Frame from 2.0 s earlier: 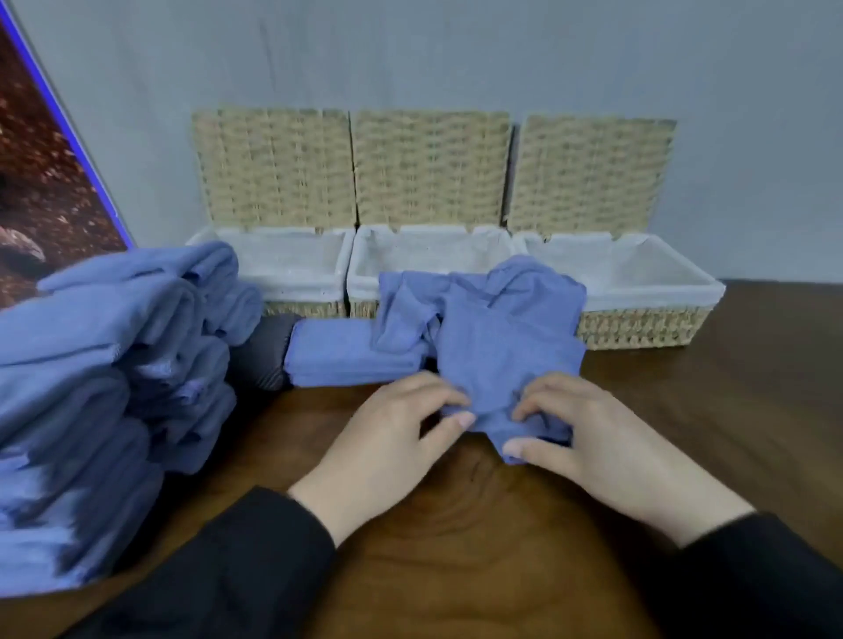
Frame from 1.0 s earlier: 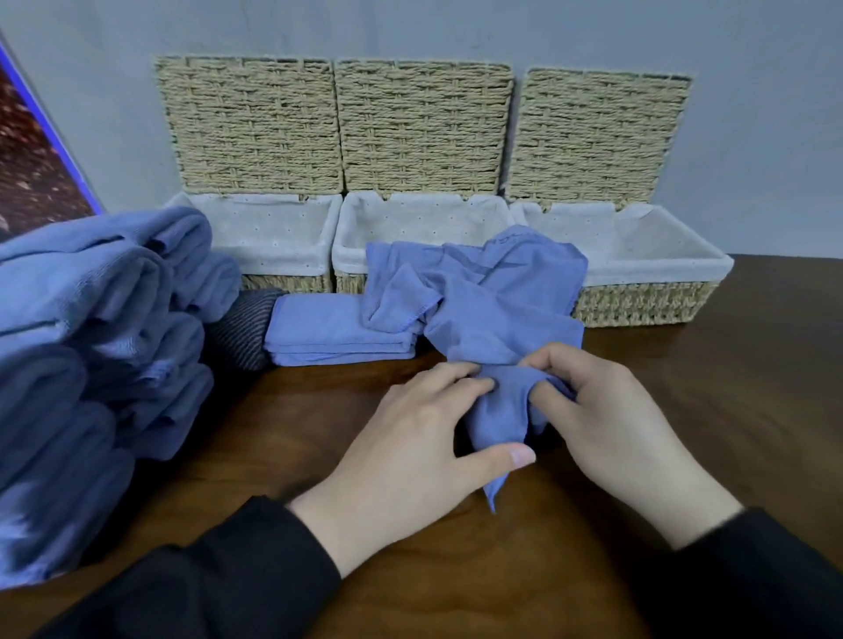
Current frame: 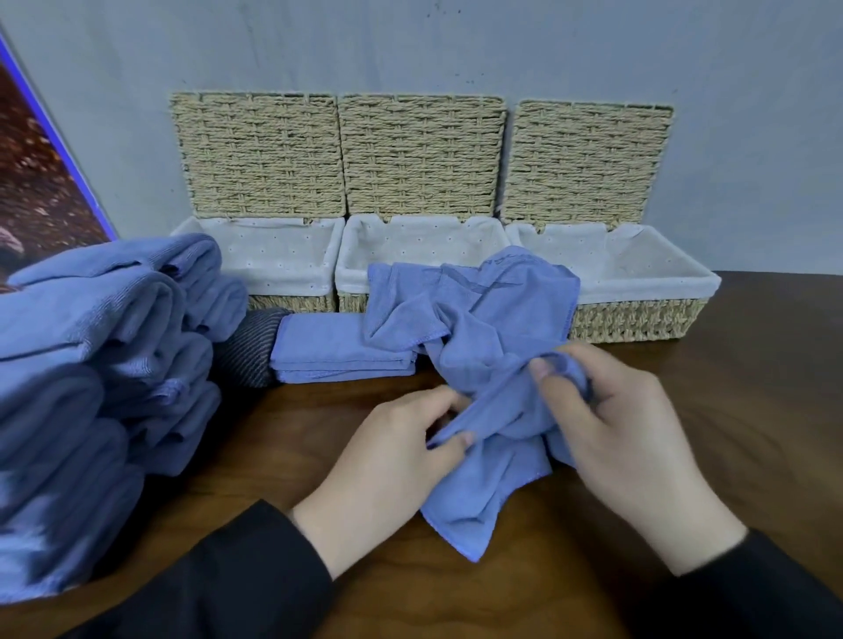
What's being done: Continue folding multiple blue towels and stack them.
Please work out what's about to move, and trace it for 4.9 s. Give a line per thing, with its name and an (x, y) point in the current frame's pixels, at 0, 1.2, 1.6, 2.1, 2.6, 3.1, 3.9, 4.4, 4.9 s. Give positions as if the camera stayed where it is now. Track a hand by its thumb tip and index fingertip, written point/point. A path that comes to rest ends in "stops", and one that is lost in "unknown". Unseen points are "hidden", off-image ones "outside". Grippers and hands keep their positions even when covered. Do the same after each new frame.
blue towel: (487, 375) (480, 340) (455, 505) (487, 597) (486, 500) (464, 469) (473, 525) (485, 570) (476, 555)
left hand: (474, 436)/(483, 425) (212, 256)/(243, 273) outside (359, 579)/(344, 585) (404, 355)/(403, 325) (393, 347)/(393, 310) (459, 439)/(475, 375) (461, 441)/(429, 436) (318, 367)/(301, 401)
right hand: (534, 366)/(564, 407) (805, 349)/(774, 368) outside (567, 607)/(593, 634) (489, 305)/(485, 292) (478, 271)/(474, 275) (492, 398)/(505, 333) (505, 417)/(515, 331) (634, 371)/(641, 404)

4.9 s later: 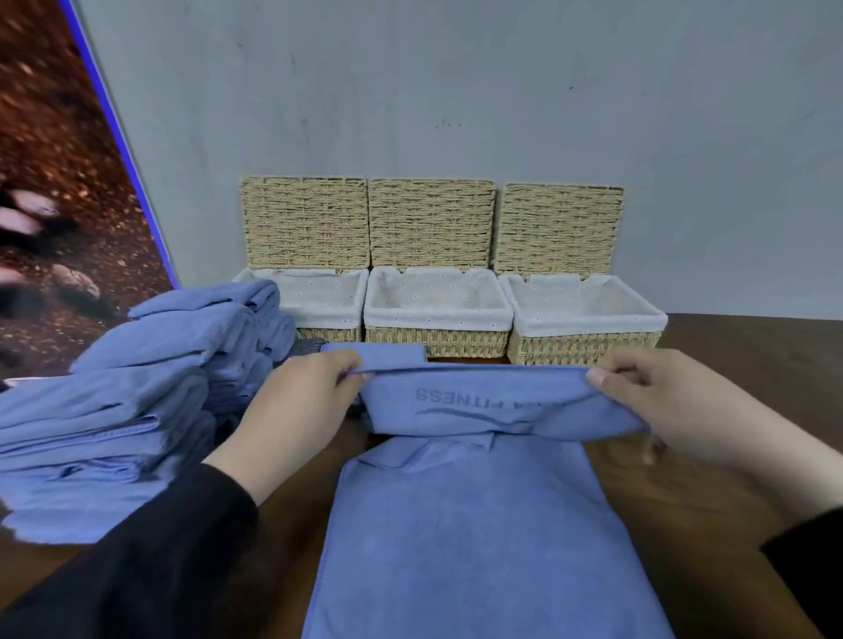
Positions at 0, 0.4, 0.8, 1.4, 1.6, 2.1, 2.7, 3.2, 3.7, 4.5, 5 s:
blue towel: (477, 507) (484, 488) (466, 533) (461, 535) (464, 511) (468, 540) (459, 527) (437, 500) (386, 493) (490, 405) (578, 301)
left hand: (360, 374)/(348, 397) (354, 229)/(378, 222) (375, 514)/(392, 514) (343, 598)/(372, 578) (344, 531)/(375, 516) outside/(370, 593) outside/(493, 552) (428, 544)/(434, 535) (317, 410)/(350, 398) (296, 263)/(293, 285) (324, 270)/(347, 280)
right hand: (585, 373)/(591, 396) (636, 289)/(630, 303) (544, 552)/(542, 547) outside (587, 549)/(587, 561) outside (581, 615)/(562, 597) (435, 555)/(476, 587) (530, 549)/(554, 548) (720, 290)/(699, 313) outside/(827, 300)

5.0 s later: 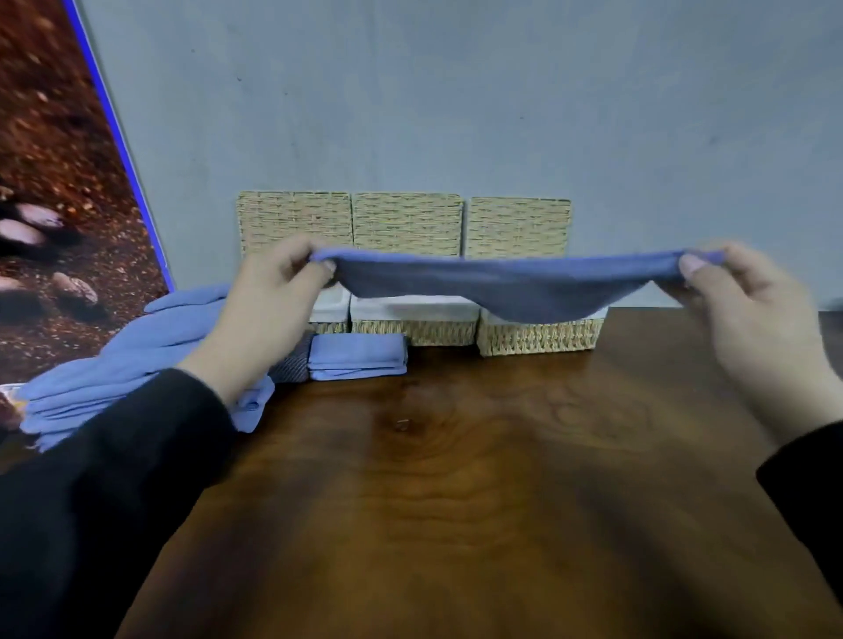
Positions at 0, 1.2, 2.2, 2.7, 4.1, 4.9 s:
blue towel: (507, 279) (500, 455) (500, 455) (500, 455) (489, 444) (467, 465)
left hand: (325, 264)/(343, 272) (518, 411)/(512, 389) (513, 410)/(511, 404) (555, 478)/(539, 470) (375, 482)/(393, 480) (349, 415)/(338, 411)
right hand: (688, 256)/(668, 275) (537, 384)/(536, 384) (528, 394)/(529, 399) (582, 571)/(575, 535) (661, 453)/(659, 478) (572, 409)/(585, 403)

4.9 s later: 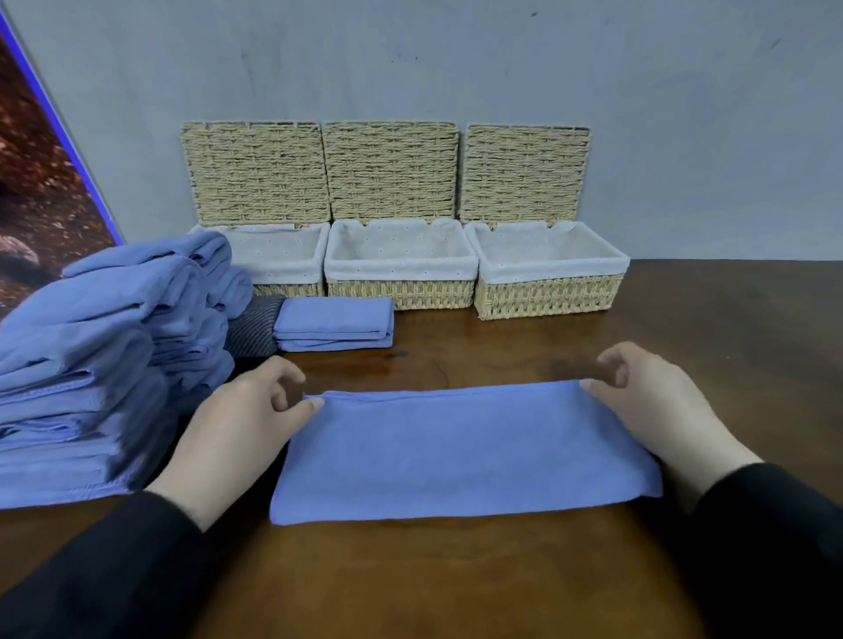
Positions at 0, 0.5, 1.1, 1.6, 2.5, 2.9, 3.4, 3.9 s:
blue towel: (461, 451) (457, 442) (440, 441) (457, 431) (456, 410) (452, 422) (442, 418) (442, 418)
left hand: (319, 396)/(305, 392) (407, 449)/(425, 407) (392, 426)/(378, 449) (399, 454)/(417, 433) (412, 444)/(418, 439) (406, 389)/(407, 413) (426, 409)/(433, 369) (403, 413)/(415, 376)
right hand: (586, 382)/(601, 373) (505, 417)/(490, 391) (489, 396)/(477, 372) (484, 409)/(476, 410) (529, 433)/(498, 442) (504, 372)/(501, 404) (466, 404)/(444, 376) (487, 428)/(467, 405)

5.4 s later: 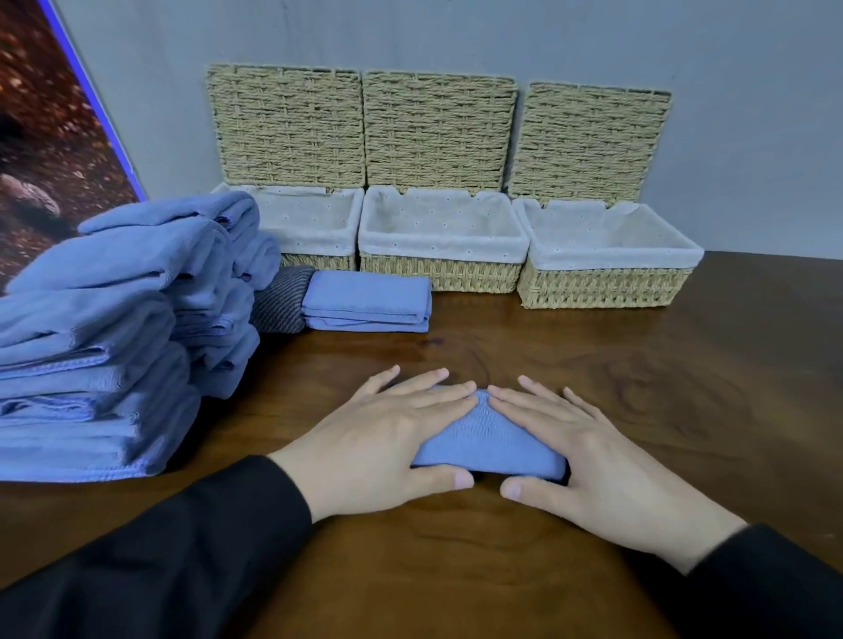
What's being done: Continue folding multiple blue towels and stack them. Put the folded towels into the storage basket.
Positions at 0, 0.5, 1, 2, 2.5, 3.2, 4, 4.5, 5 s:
blue towel: (485, 435) (474, 390) (390, 289) (361, 270) (361, 270) (361, 270) (365, 265) (358, 260) (453, 266)
lined wicker basket with lid: (605, 254) (605, 254) (605, 254) (594, 247) (610, 253) (664, 345) (630, 375) stops
left hand: (474, 477)/(483, 389) (427, 363)/(426, 344) (340, 255)/(322, 222) (513, 311)/(529, 288) (566, 281)/(554, 237) (577, 326)/(582, 327) (388, 293)/(390, 281) (369, 277)/(380, 274) (439, 255)/(441, 243)
right hand: (501, 488)/(486, 393) (523, 361)/(524, 341) (438, 277)/(454, 244) (583, 269)/(600, 240) (591, 258)/(588, 267) (639, 341)/(633, 377) (404, 249)/(442, 286) (395, 249)/(420, 261) (465, 191)/(474, 205)

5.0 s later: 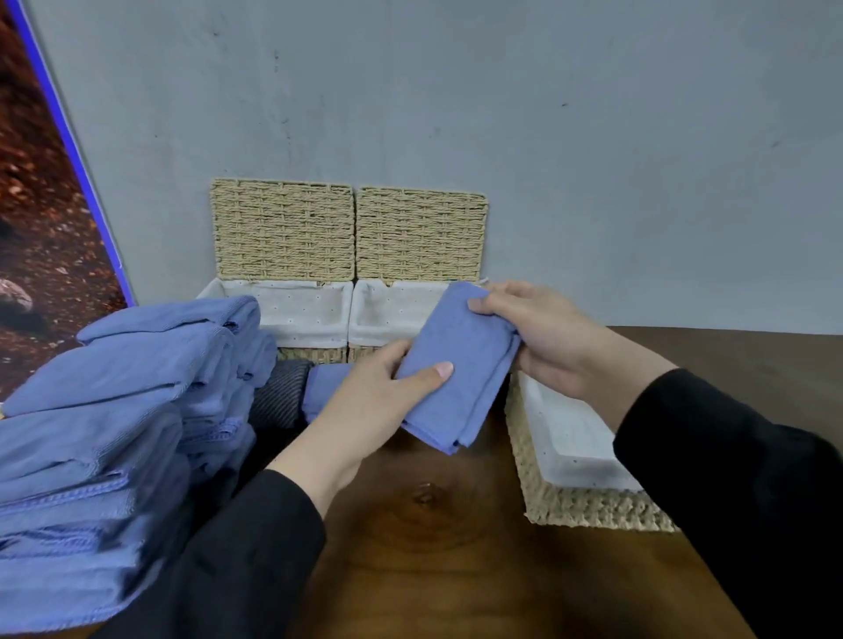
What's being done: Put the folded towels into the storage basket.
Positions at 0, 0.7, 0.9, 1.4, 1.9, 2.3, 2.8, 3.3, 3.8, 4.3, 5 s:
blue towel: (457, 365) (586, 407) (579, 415) (579, 416) (571, 430) (577, 418) stops
blue towel: (325, 390) (325, 390) (325, 390) (325, 390) (325, 390) (325, 390) (387, 397) (438, 383) (667, 368) (654, 417) (645, 432)
lined wicker basket with lid: (593, 455) (593, 455) (593, 455) (644, 453) (650, 438) (581, 419) (581, 419) (581, 419) (679, 460) stops
left hand: (445, 356)/(444, 343) (523, 408)/(531, 379) (513, 405)/(514, 376) (539, 419)/(534, 374) (522, 405)/(527, 381) (372, 380)/(374, 368) (369, 380)/(374, 367) (427, 359)/(431, 347) (553, 411)/(571, 396) (555, 426)/(567, 419) (553, 423)/(567, 419)
right hand: (464, 299)/(471, 309) (584, 399)/(582, 417) (574, 414)/(577, 430) (578, 436)/(554, 389) (565, 452)/(539, 417) (425, 359)/(446, 376) (382, 393)/(418, 385) (435, 321)/(448, 291) (671, 333)/(689, 360) (657, 403)/(703, 424) (665, 471)/(625, 415)

